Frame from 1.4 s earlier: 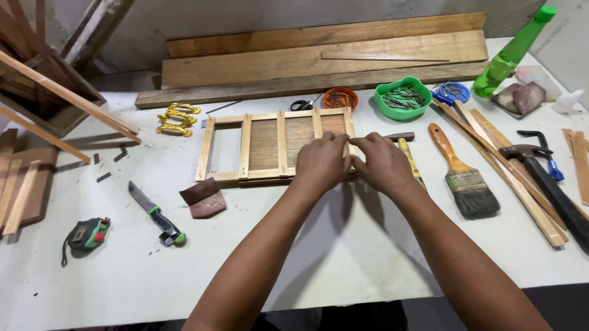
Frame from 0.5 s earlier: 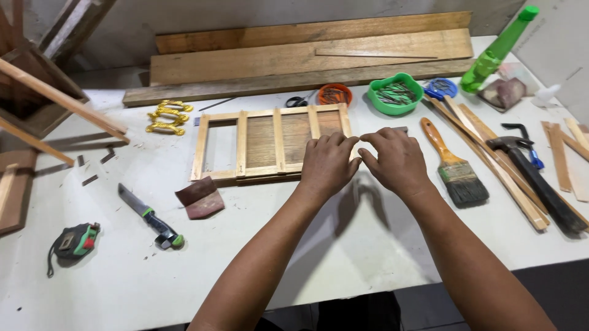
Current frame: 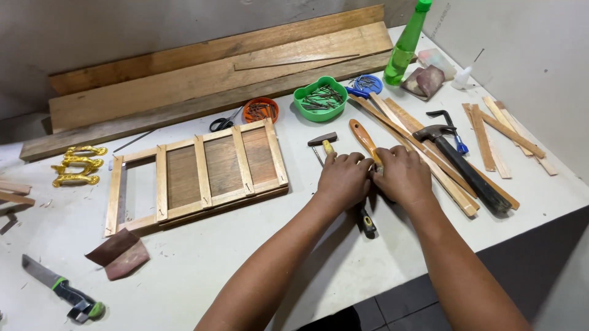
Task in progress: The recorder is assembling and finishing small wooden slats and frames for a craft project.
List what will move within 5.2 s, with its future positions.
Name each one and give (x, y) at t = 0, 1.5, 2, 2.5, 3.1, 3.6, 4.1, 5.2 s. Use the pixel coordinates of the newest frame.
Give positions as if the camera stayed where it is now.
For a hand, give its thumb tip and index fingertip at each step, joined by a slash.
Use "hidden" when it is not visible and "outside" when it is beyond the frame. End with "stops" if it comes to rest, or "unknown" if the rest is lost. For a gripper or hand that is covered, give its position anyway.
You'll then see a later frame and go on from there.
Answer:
paintbrush with orange wooden handle: (377, 159) (236, 134) (227, 143) (243, 131) (245, 138) (237, 128) (232, 132) (234, 135)
left hand: (366, 179)/(369, 162) (252, 194)/(244, 194) (249, 194)/(242, 192) (241, 195)/(243, 195) (240, 195)/(243, 192) (241, 195)/(244, 194) (239, 194)/(242, 193) (248, 200)/(241, 193)
right hand: (375, 176)/(378, 152) (250, 151)/(243, 141) (239, 150)/(229, 140) (253, 149)/(250, 137) (261, 150)/(254, 140) (246, 143)/(247, 128) (242, 140)/(241, 128) (250, 146)/(241, 135)

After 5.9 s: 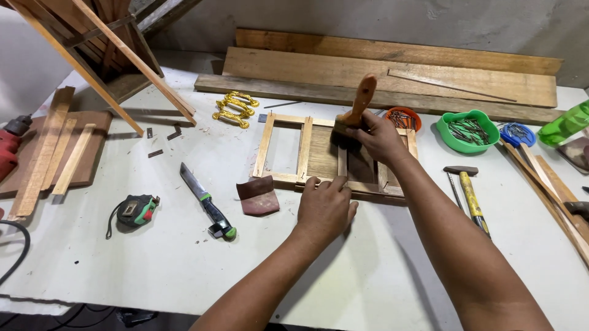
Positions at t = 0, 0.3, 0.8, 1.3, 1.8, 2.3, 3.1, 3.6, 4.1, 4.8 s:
paintbrush with orange wooden handle: (355, 115) (347, 139) (363, 126) (345, 139) (369, 151) (379, 163) stops
folded maroon sandpaper piece: (258, 196) (258, 196) (258, 196) (258, 196) (258, 196) (258, 196) (259, 191) hidden hidden (211, 159)
left hand: (355, 206)/(342, 197) (354, 208)/(340, 198) (335, 196)/(329, 184) (338, 185)/(333, 164) (364, 169)/(356, 146) (331, 174)/(323, 151) (251, 192)/(255, 175) (207, 162)/(209, 156) (222, 157)/(225, 150) (363, 186)/(360, 171)
right hand: (349, 132)/(347, 119) (353, 149)/(343, 136) (347, 138)/(349, 129) (350, 145)/(343, 126) (370, 163)/(367, 143) (336, 163)/(330, 147) (269, 200)/(264, 179) (227, 164)/(225, 160) (233, 170)/(230, 159) (373, 174)/(377, 150)

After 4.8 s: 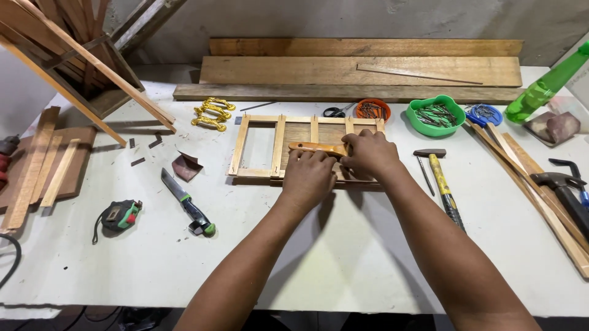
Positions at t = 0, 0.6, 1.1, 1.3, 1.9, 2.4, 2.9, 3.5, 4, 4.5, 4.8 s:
paintbrush with orange wooden handle: (342, 152) (323, 107) (313, 113) (310, 109) (280, 115) (276, 107) (277, 111) (237, 114) (259, 117) (293, 110) (319, 124)
left hand: (333, 175)/(329, 161) (322, 183)/(317, 171) (309, 183)/(312, 173) (310, 181)/(310, 171) (314, 186)/(312, 178) (316, 185)/(313, 175) (314, 187)/(314, 175) (313, 190)/(315, 182) (312, 185)/(314, 180) (312, 177)/(313, 169) (311, 178)/(313, 164)
right hand: (343, 163)/(346, 140) (314, 115)/(312, 107) (309, 125)/(308, 114) (303, 119)/(301, 110) (279, 118)/(270, 104) (272, 118)/(268, 108) (275, 123)/(272, 113) (238, 128)/(233, 119) (258, 129)/(252, 121) (292, 117)/(290, 107) (315, 135)/(312, 125)

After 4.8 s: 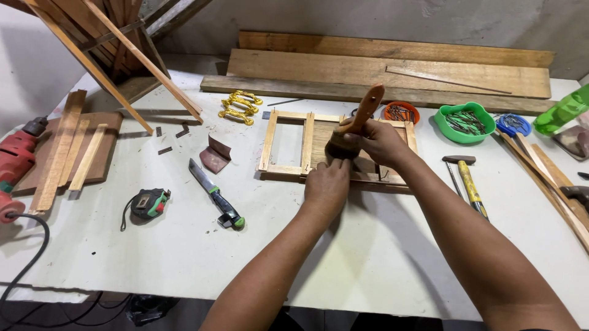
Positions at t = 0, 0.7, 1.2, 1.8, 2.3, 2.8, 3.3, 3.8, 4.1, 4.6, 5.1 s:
paintbrush with orange wooden handle: (354, 127) (409, 105) (355, 114) (404, 121) (386, 129) (384, 135) (399, 130) (378, 133) (354, 119) (441, 129) (401, 153)
right hand: (347, 138)/(343, 127) (398, 108)/(407, 103) (345, 120)/(349, 111) (391, 130)/(399, 121) (375, 132)/(377, 124) (376, 141)/(384, 129) (387, 134)/(388, 127) (377, 139)/(381, 129) (342, 127)/(345, 118) (421, 134)/(428, 122) (386, 159)/(393, 145)

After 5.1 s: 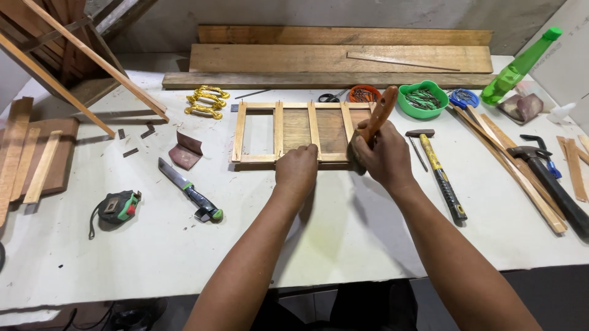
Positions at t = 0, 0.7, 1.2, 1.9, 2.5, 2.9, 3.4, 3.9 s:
paintbrush with orange wooden handle: (370, 131) (365, 149) (328, 118) (367, 112) (524, 89) (546, 80) (507, 93) (488, 90)
left hand: (309, 159)/(310, 156) (304, 162)/(310, 155) (345, 198)/(336, 167) (364, 186)/(348, 152) (465, 124)/(467, 98) (503, 113)/(515, 60) (485, 118)/(486, 78) (456, 131)/(446, 99)
right hand: (356, 138)/(362, 125) (354, 150)/(355, 137) (314, 123)/(317, 111) (351, 119)/(356, 100) (503, 89)/(513, 78) (526, 80)/(539, 69) (489, 103)/(491, 97) (473, 95)/(479, 88)

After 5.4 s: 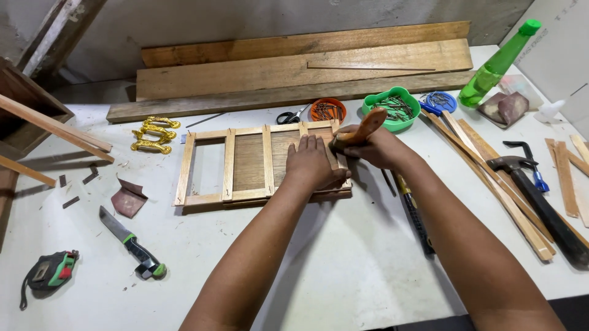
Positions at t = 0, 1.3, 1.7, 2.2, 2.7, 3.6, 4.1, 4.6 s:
paintbrush with orange wooden handle: (354, 137) (269, 142) (226, 143) (219, 161) (183, 149) (210, 149) (270, 166) (414, 192)
left hand: (351, 174)/(319, 135) (286, 216)/(264, 183) (253, 227)/(223, 198) (250, 233)/(217, 201) (246, 231)/(216, 203) (232, 219)/(209, 201) (249, 216)/(215, 170) (372, 216)/(384, 166)
right hand: (345, 152)/(340, 132) (260, 165)/(252, 150) (218, 166)/(212, 147) (222, 171)/(208, 157) (175, 173)/(173, 160) (201, 173)/(195, 155) (257, 180)/(258, 163) (439, 209)/(443, 189)

